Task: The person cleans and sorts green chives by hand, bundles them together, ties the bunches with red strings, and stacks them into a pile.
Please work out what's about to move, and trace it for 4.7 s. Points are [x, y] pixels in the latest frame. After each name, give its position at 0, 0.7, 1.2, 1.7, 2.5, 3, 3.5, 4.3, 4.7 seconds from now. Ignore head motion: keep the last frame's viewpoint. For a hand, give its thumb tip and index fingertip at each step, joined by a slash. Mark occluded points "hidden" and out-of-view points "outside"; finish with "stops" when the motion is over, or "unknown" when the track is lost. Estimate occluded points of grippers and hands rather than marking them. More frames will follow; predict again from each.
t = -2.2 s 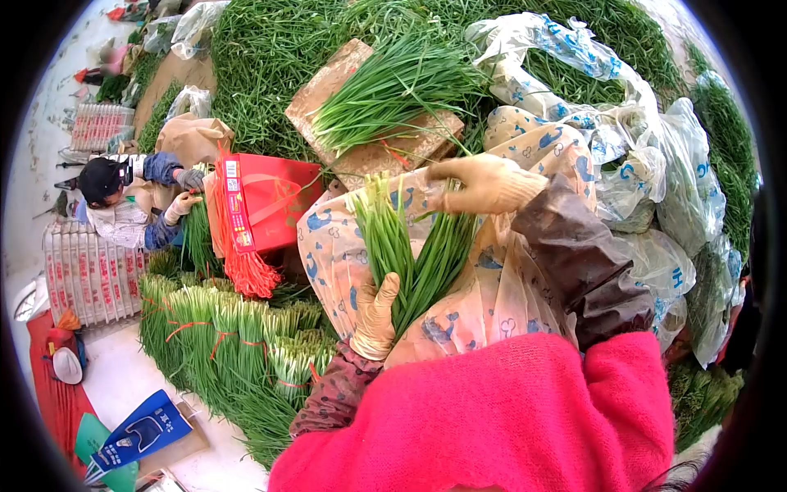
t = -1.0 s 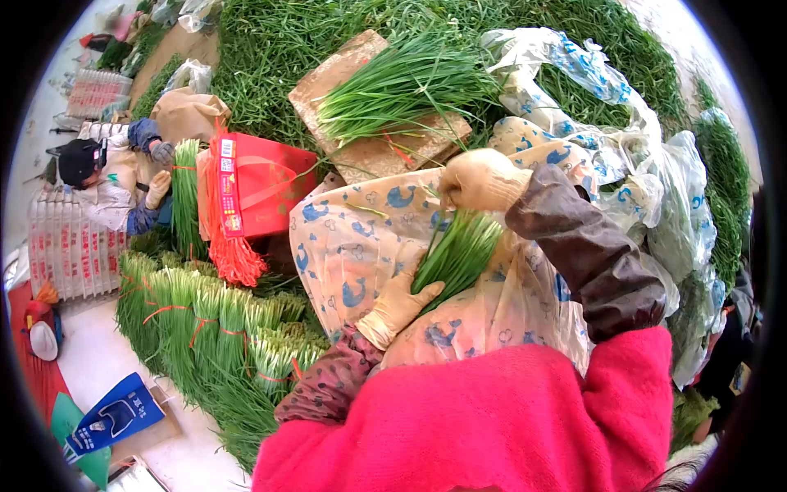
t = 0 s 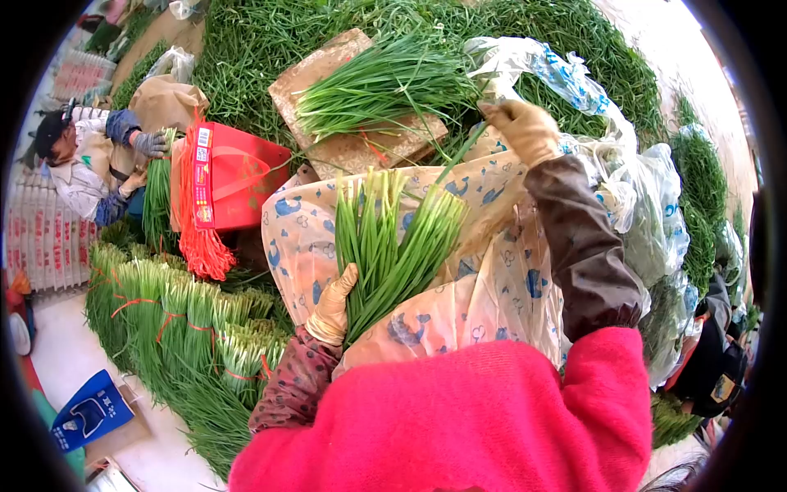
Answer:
small loose bunch of green chives: [387, 258] [378, 247] [378, 246] [378, 250] [376, 259] [386, 257] [387, 259] [371, 262] [358, 260]
left hand: [349, 265]/[371, 257] [373, 284]/[375, 266] [370, 288]/[376, 265] [357, 281]/[370, 267] [352, 289]/[371, 266] [361, 297]/[375, 263] [361, 298]/[380, 263] [338, 294]/[352, 272] [328, 292]/[352, 269]
right hand: [485, 116]/[495, 120] [418, 134]/[416, 129] [419, 204]/[428, 189] [447, 162]/[442, 157] [429, 228]/[442, 212] [434, 204]/[417, 148] [434, 162]/[426, 167] [473, 235]/[458, 234] [495, 119]/[481, 120]

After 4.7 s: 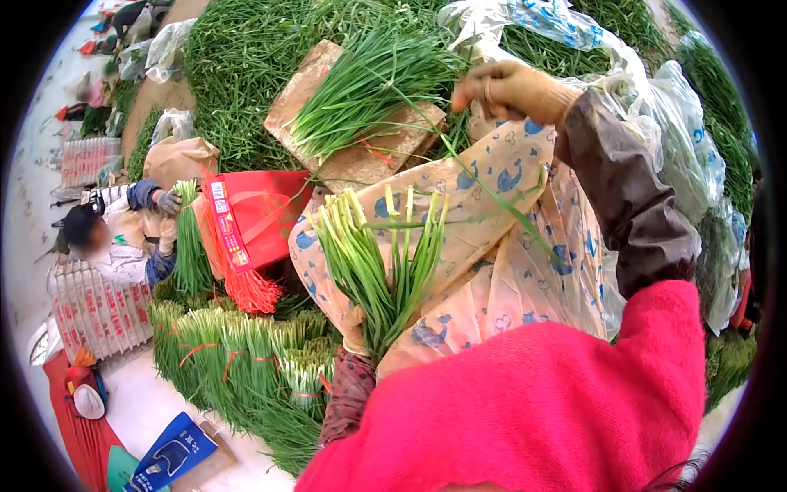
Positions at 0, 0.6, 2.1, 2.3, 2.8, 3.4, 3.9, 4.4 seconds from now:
small loose bunch of green chives: [381, 273] [364, 269] [411, 252] [407, 256] [398, 98] [357, 286] [321, 227] [638, 26]
left hand: [358, 311]/[380, 281] [361, 318]/[363, 269] [429, 294]/[387, 226] [394, 301]/[380, 245] [338, 306]/[318, 270] [394, 288]/[374, 185] [324, 219]/[305, 193] [340, 174]/[305, 119]
right hand: [469, 97]/[458, 101] [462, 184]/[437, 139] [384, 242]/[370, 196] [416, 166]/[408, 154] unknown

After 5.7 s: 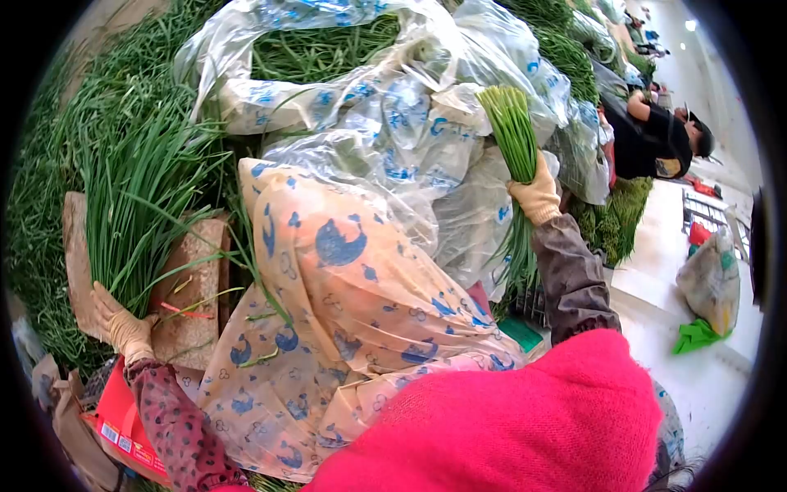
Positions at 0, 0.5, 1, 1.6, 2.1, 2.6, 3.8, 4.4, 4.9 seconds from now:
small loose bunch of green chives: [521, 172] [442, 181] [432, 169] [427, 181] [427, 181] hidden hidden hidden hidden
large bunch of green chives: [138, 209] [138, 209] [138, 209] [138, 209] [138, 209] [132, 217] [149, 227] [155, 223] [159, 231]
red tying string: [184, 310] [184, 310] [184, 310] [184, 310] [184, 310] [184, 310] [184, 310] [206, 292] [194, 295]
left hand: [145, 317]/[93, 280] [141, 318]/[91, 284] [143, 316]/[92, 284] [142, 316]/[92, 284] [146, 318]/[94, 287] [135, 313]/[91, 290] [126, 308]/[101, 311] [120, 294]/[103, 284] [128, 301]/[104, 296]
right hand: [509, 181]/[530, 145] [435, 201]/[457, 174] [425, 184]/[450, 152] [447, 127]/[428, 106] [423, 131]/[413, 109] [150, 277]/[95, 285] [100, 325]/[105, 302] [93, 258]/[90, 250] [94, 286]/[94, 282]

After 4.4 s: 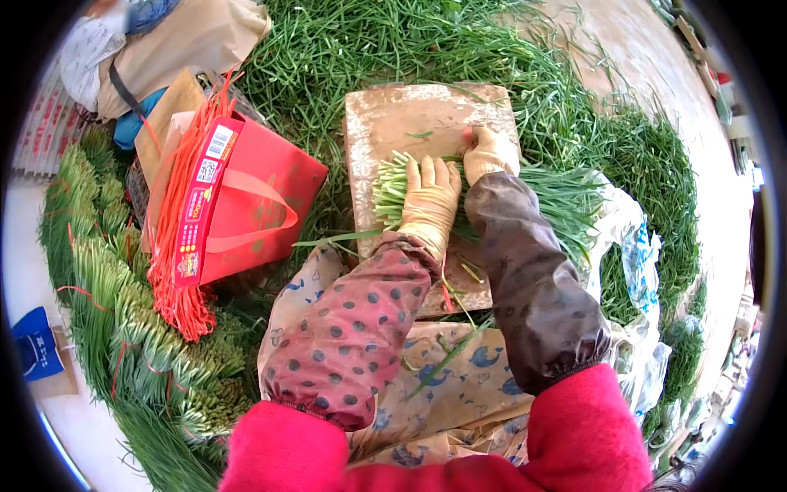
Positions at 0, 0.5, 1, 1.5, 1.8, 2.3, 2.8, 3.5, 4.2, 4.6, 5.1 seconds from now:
large bunch of green chives: [473, 197] [472, 207] [495, 197] [490, 204] [487, 204] [485, 197] [483, 195] [483, 194] [484, 197] [494, 198] [490, 202]
red tying string: [446, 283] [444, 273] [440, 269] [440, 271] [440, 273] [436, 146] [437, 163] [437, 166] [450, 199] [457, 200] [457, 200]
left hand: [441, 187]/[447, 161] [440, 202]/[445, 170] [441, 239]/[457, 181] [412, 288]/[405, 287] [420, 311]/[427, 301] [448, 272]/[454, 262] [450, 177]/[457, 187] [454, 178]/[452, 183] [479, 283]/[475, 283] [465, 200]/[467, 156] [471, 194]/[467, 187]
right hand: [469, 145]/[470, 137] [437, 144]/[436, 140] [454, 158]/[453, 148] [459, 160]/[452, 152] [456, 158]/[451, 149] [457, 153]/[452, 142] [456, 150]/[451, 145] [456, 169]/[448, 155] [455, 168]/[450, 165] [478, 170]/[472, 165] [511, 147]/[506, 134]

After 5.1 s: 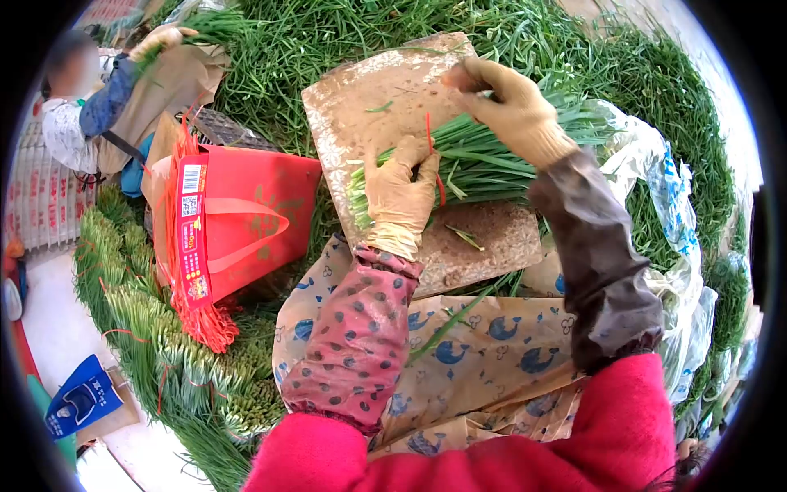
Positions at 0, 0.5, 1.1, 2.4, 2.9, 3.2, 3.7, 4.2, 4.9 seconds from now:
large bunch of green chives: [473, 160] [483, 165] [481, 164] [500, 78] [501, 121] [470, 160] [460, 158] [459, 153] [477, 157]
red tying string: [437, 166] [429, 178] [428, 183] [393, 188] [392, 165] [429, 174] [424, 166] [426, 161] [432, 183]
left hand: [437, 158]/[432, 151] [432, 188]/[431, 179] [431, 184]/[425, 180] [389, 201]/[390, 180] [375, 149]/[371, 133] [425, 163]/[421, 159] [429, 216]/[415, 183] [431, 207]/[389, 130] [425, 212]/[406, 137]
right hand: [460, 95]/[454, 82] [538, 119]/[533, 104] [524, 136]/[522, 131] unknown

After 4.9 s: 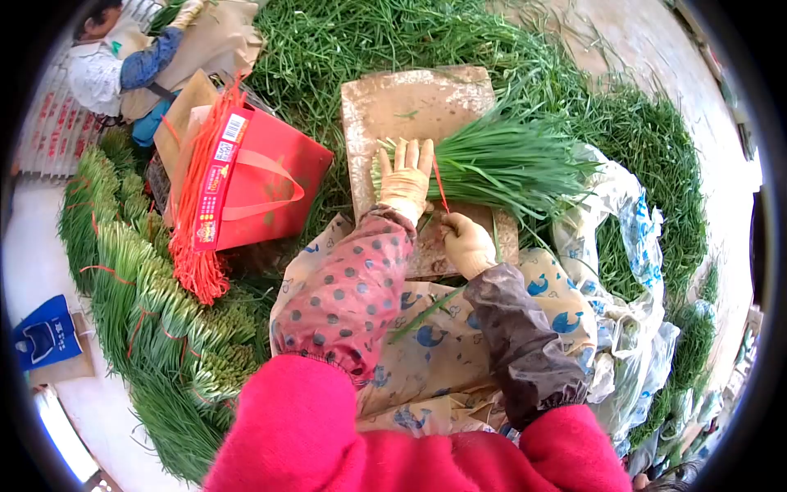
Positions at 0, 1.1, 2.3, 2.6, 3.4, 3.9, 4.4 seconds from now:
large bunch of green chives: [480, 166] [488, 176] [491, 171] [499, 172] [408, 298] [148, 417] [184, 452]
red tying string: [439, 182] [448, 195] [440, 178] [436, 220] [410, 390] outside [231, 468]
left hand: [427, 206]/[425, 140] [380, 247]/[365, 171] [361, 234]/[378, 151] [417, 237]/[426, 166] [414, 342]/[424, 304] [220, 470]/[160, 400] [200, 441]/[189, 420]
right hand: [445, 226]/[443, 218] [438, 277]/[455, 250] [431, 167]/[458, 192] [442, 171]/[458, 189] [441, 334]/[467, 293] unknown

